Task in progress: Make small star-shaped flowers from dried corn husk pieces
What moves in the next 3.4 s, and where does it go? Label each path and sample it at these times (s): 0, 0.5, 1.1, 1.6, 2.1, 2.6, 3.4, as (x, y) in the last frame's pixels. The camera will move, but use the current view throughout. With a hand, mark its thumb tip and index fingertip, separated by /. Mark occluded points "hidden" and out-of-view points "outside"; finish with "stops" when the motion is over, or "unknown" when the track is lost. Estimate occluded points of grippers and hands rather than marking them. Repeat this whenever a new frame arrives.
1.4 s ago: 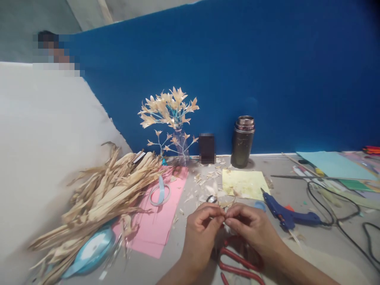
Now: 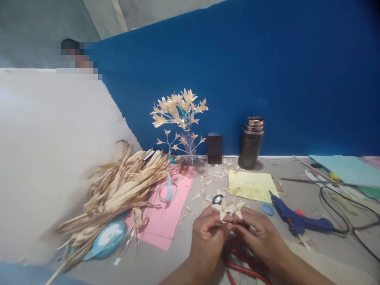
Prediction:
star-shaped husk flower on a stem: (236, 208) (217, 205) (190, 171) hidden hidden hidden hidden
star-shaped husk flower on a stem: (223, 209) (205, 202) (180, 173) hidden hidden hidden hidden
left hand: (228, 223)/(234, 226) (226, 219)/(224, 222) (192, 205)/(193, 206) (171, 209)/(173, 213) (202, 208)/(200, 210) (199, 190)/(202, 185) unknown
right hand: (231, 223)/(230, 232) (229, 227)/(225, 230) (228, 237)/(226, 241) (228, 234)/(234, 247) (227, 235)/(231, 247) (225, 242)/(234, 251) (226, 239)/(236, 251)

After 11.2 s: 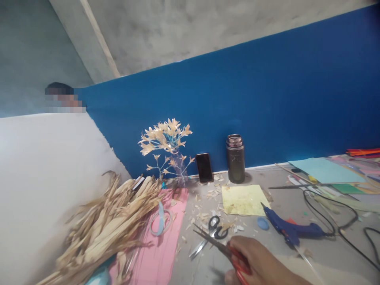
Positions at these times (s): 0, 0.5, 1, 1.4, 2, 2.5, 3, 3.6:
large red-handled scissors: (230, 253) (236, 272) outside outside stops
thin pale flower stem: hidden hidden hidden (243, 256) (245, 246) (247, 250) (238, 224) (254, 248)
right hand: (237, 280)/(242, 268) (242, 282)/outside outside (231, 225)/(230, 238) (233, 221)/(238, 233) (235, 230)/(231, 228) (234, 222)/(230, 221) (237, 212)/(241, 227)

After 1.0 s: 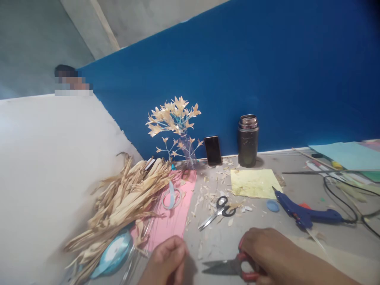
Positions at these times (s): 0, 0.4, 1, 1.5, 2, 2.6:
large red-handled scissors: (240, 267) (249, 261) stops
thin pale flower stem: hidden (251, 233) (252, 224) (253, 227) (246, 204) (262, 226)
right hand: (256, 276)/(250, 268) (240, 205)/(238, 216) (241, 201)/(246, 212) (242, 209)/(239, 207) (242, 202)/(238, 201) (247, 193)/(249, 207)

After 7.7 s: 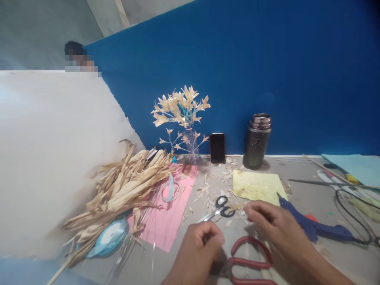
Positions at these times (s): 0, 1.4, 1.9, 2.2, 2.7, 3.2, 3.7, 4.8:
thin pale flower stem: hidden hidden hidden hidden hidden hidden (225, 233) (230, 246)
left hand: (222, 237)/(219, 247) (259, 229)/(266, 241) unknown
right hand: (247, 209)/(245, 219) (243, 219)/(241, 227) (240, 219)/(251, 239) (241, 221)/(250, 236) (244, 222)/(250, 234) (245, 213)/(250, 224) (237, 217)/(229, 209) (248, 210)/(255, 221)

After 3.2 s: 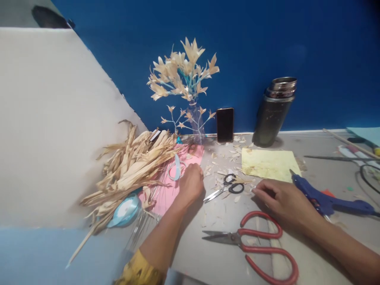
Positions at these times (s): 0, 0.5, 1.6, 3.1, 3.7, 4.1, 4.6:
large red-handled scissors: (246, 240) (246, 240) (246, 240) (246, 240) (261, 243) (249, 232) (237, 238)
thin pale flower stem: hidden (236, 208) (243, 221) (288, 207) (279, 209) (282, 211) (279, 206)
left hand: (202, 176)/(204, 176) (247, 196)/(239, 193) (256, 206)/(252, 211) (208, 178)/(211, 181) (265, 232)/(260, 223) (250, 231)/(249, 223) (251, 236)/(248, 230)
right hand: (255, 189)/(260, 199) (249, 194)/(239, 186) (264, 187)/(270, 197) (263, 182)/(272, 190) (254, 189)/(264, 196) (255, 193)/(263, 198) (253, 186)/(264, 193)

